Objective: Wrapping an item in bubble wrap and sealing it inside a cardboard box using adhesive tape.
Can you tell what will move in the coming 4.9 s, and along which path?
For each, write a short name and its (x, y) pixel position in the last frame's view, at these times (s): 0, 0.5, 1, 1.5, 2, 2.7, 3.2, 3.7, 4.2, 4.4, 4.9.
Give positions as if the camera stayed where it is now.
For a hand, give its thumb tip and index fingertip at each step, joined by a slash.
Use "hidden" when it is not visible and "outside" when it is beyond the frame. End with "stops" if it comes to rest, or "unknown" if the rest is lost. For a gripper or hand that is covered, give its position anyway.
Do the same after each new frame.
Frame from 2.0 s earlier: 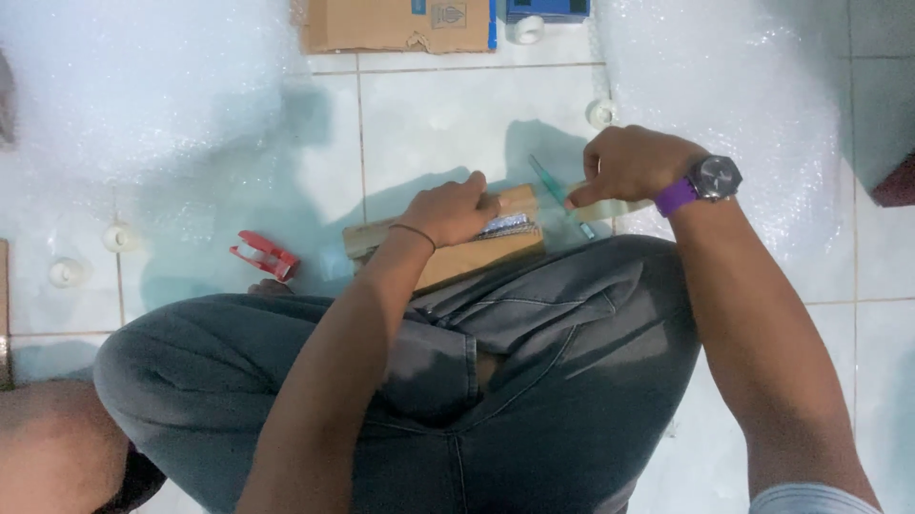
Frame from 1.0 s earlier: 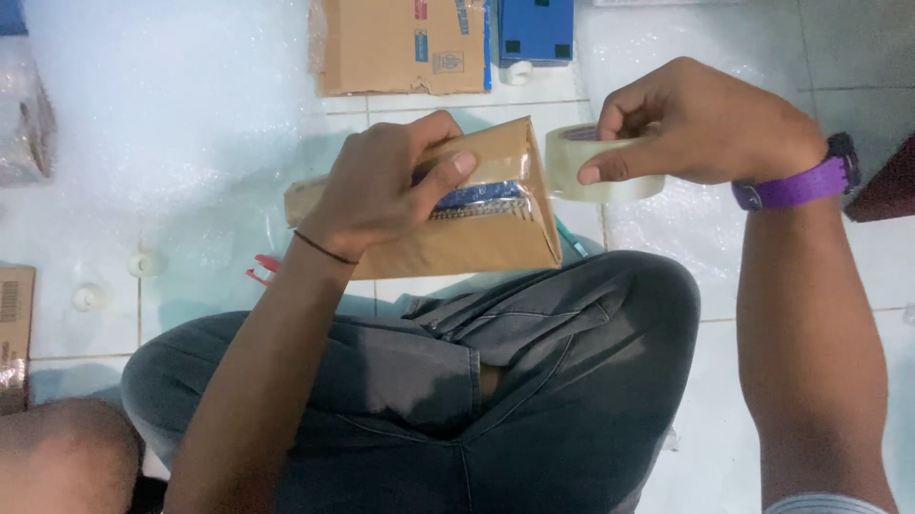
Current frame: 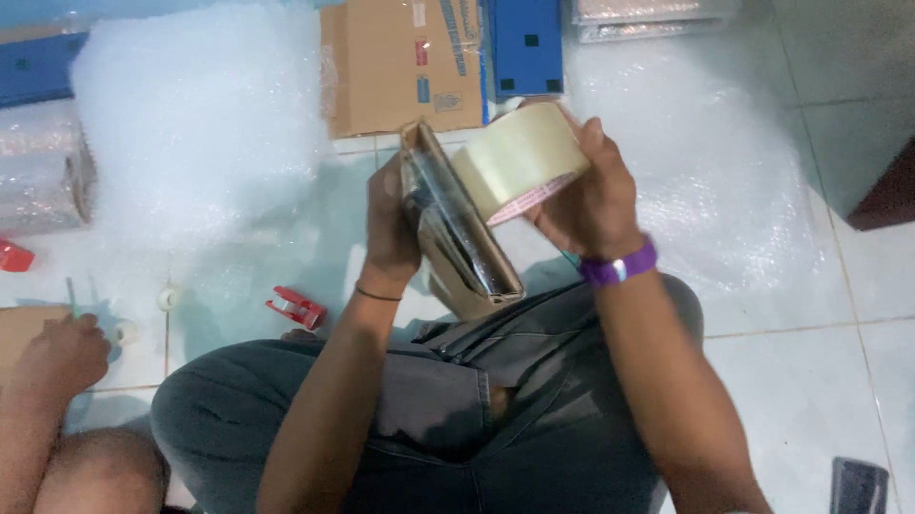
folded brown cardboard box: (455, 228) (460, 199) (404, 210) (388, 215) (394, 216) (393, 218) (438, 233) (445, 233) (439, 226) (434, 222) (417, 221)
large clear packing tape roll: (523, 163) (532, 180) (457, 209) (437, 253) (442, 255) (413, 287) (450, 305) (477, 297) (479, 298) (477, 293) (489, 270)
green utility knife: (553, 273) (553, 273) (553, 273) (553, 273) (553, 273) (551, 223) (507, 313) (486, 321) (461, 353) (500, 365) (529, 221)
left hand: (388, 176)/(441, 172) (425, 150)/(448, 128) (421, 225)/(371, 155) (386, 227)/(349, 164) (396, 229)/(357, 169) (403, 236)/(368, 177) (448, 252)/(408, 185) (457, 258)/(434, 198) (446, 250)/(422, 188) (445, 251)/(420, 186) (419, 239)/(393, 182)
right hand: (600, 114)/(517, 109) (596, 164)/(546, 133) (508, 187)/(481, 176) (457, 229)/(465, 234) (480, 223)/(476, 218) (560, 229)/(570, 229) (530, 261)/(521, 269) (496, 266)/(471, 270) (467, 298)/(444, 309) (510, 305)/(485, 313) (500, 262)/(527, 244)

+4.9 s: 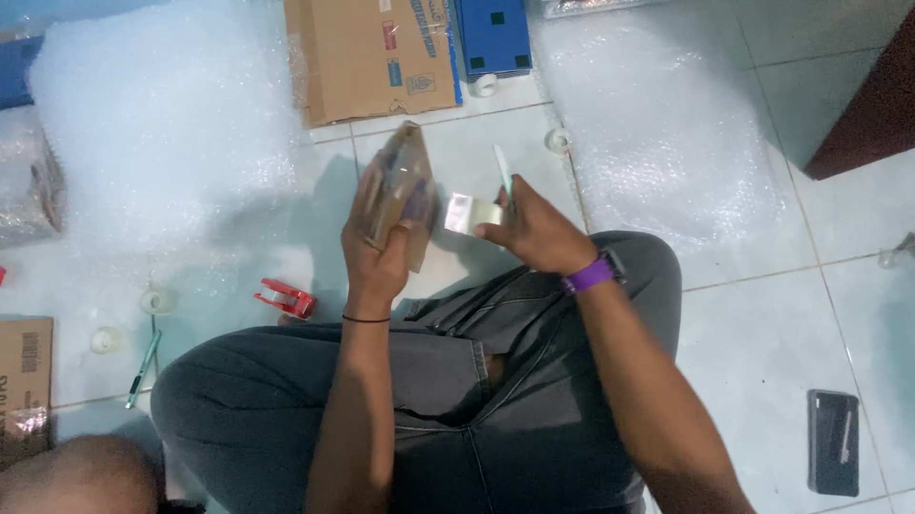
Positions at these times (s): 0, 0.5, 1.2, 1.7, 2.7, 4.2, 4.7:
folded brown cardboard box: (400, 193) (391, 197) (428, 210) (460, 244) (477, 245) (471, 220) (507, 188)
bubble-wrapped blue item: hidden hidden hidden (438, 214) (463, 219) (444, 217) (469, 193)
large clear packing tape roll: (475, 216) (517, 200) (485, 254) stops
green utility knife: (506, 183) (531, 180) (536, 180) (537, 196) (539, 227) stops
left hand: (404, 211)/(374, 156) (395, 212)/(356, 156) (452, 244)/(364, 182) (493, 274)/(435, 214) (445, 215)/(435, 251) (373, 242)/(383, 265) (412, 244)/(418, 241)
right hand: (482, 230)/(506, 212) (522, 212)/(537, 200) (530, 188)/(543, 189) (475, 218)/(540, 166) (489, 284)/(558, 217) (530, 217)/(544, 215) (585, 190)/(596, 185)

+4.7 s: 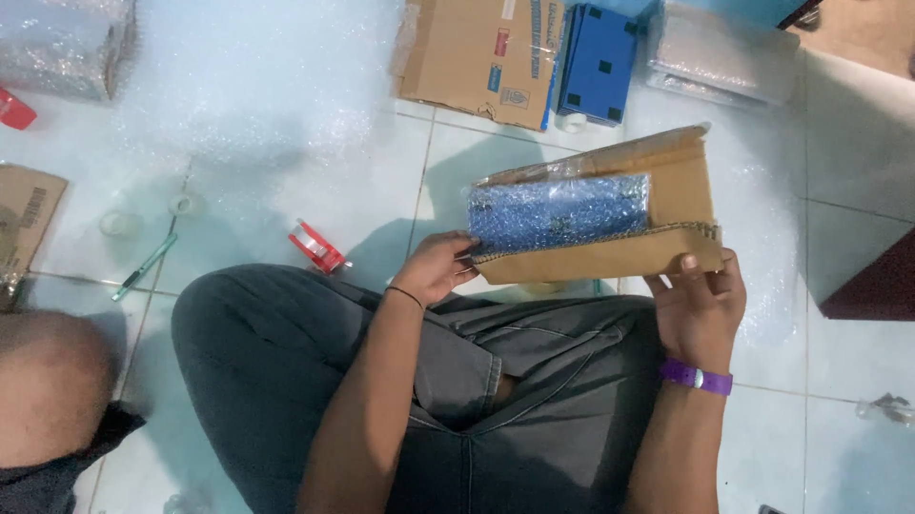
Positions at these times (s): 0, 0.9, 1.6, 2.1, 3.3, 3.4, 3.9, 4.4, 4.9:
folded brown cardboard box: (598, 223) (473, 195) (469, 199) (475, 205) (475, 207) (476, 207) (478, 205) (478, 202) (489, 206)
bubble-wrapped blue item: (559, 213) (450, 173) (457, 182) (453, 181) (456, 180) (458, 180) (458, 177) (459, 175) (476, 181)
left hand: (474, 236)/(477, 234) (389, 203)/(393, 199) (399, 202)/(386, 202) (399, 209)/(392, 208) (389, 191)/(390, 160) (392, 191)/(399, 162) (391, 176)/(395, 176) (392, 173)/(390, 169) (439, 201)/(403, 165)
right hand: (686, 255)/(694, 253) (544, 210)/(542, 208) (528, 181)/(526, 175) (495, 161)/(503, 163) (506, 162)/(510, 158) (508, 163)/(512, 160) (510, 156)/(517, 156) stops

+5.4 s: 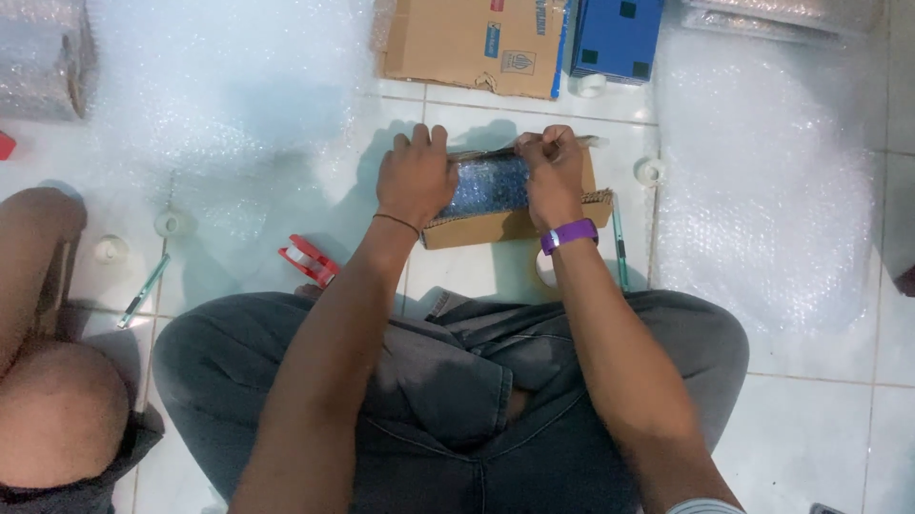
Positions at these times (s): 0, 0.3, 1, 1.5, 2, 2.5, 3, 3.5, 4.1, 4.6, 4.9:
bubble-wrapped blue item: (483, 186) (483, 186) (483, 186) (483, 186) (483, 186) (483, 186) (483, 186) (483, 186) (483, 186) (468, 206) (478, 203)
left hand: (449, 166)/(436, 151) (443, 160)/(443, 157) (430, 168)/(419, 157) (421, 178)/(419, 183) (431, 189)/(395, 174) (403, 181)/(401, 180) (396, 163)/(400, 165) (400, 193)/(398, 171) (378, 184)/(382, 185) (409, 238)/(401, 227) (441, 211)/(417, 205)

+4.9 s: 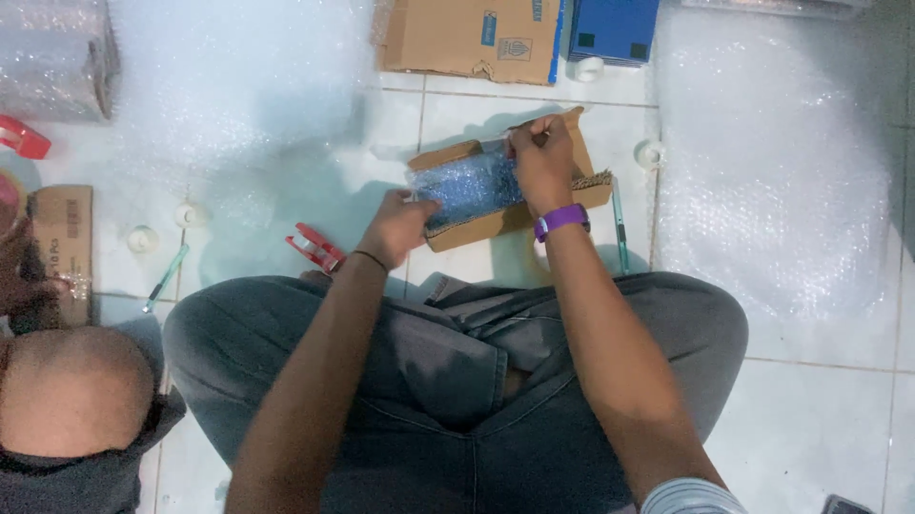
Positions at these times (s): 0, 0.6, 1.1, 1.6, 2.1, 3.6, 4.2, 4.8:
bubble-wrapped blue item: (473, 187) (511, 171) (503, 172) (501, 175) (486, 165) (513, 163) stops
left hand: (442, 197)/(419, 192) (468, 185)/(445, 160) (457, 184)/(437, 167) (434, 179)/(428, 169) (488, 207)/(482, 189) (503, 232)/(485, 146) (504, 222)/(484, 159) (506, 216)/(491, 159)
right hand: (519, 132)/(528, 128) (521, 130)/(535, 125) (521, 132)/(535, 125) (522, 130)/(536, 126) (515, 136)/(532, 134) (515, 203)/(526, 211) (533, 205)/(539, 211) (531, 208)/(546, 194)

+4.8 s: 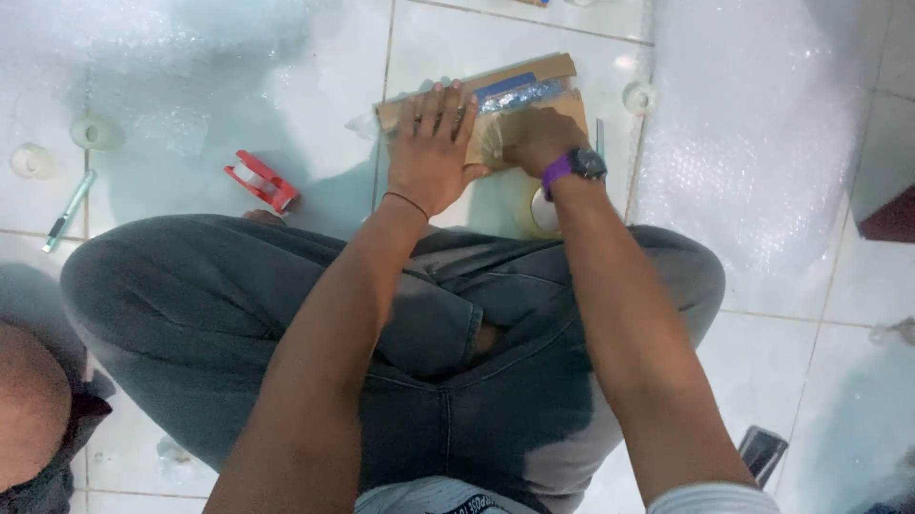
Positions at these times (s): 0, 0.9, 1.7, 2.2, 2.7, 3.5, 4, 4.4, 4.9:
bubble-wrapped blue item: (503, 100) (479, 108) (478, 110) (470, 109) (468, 116) (459, 119) stops
left hand: (488, 164)/(478, 96) (490, 174)/(490, 169) (370, 133)/(366, 143) (355, 126)/(356, 137) (362, 146)/(364, 157) (358, 114)/(358, 131) (355, 126)/(364, 137) (371, 135)/(383, 149) (375, 125)/(371, 147)
right hand: (515, 156)/(531, 142) (522, 139)/(523, 140) (494, 167)/(474, 120) (488, 163)/(464, 125) (488, 158)/(469, 119) (489, 169)/(464, 119) stops

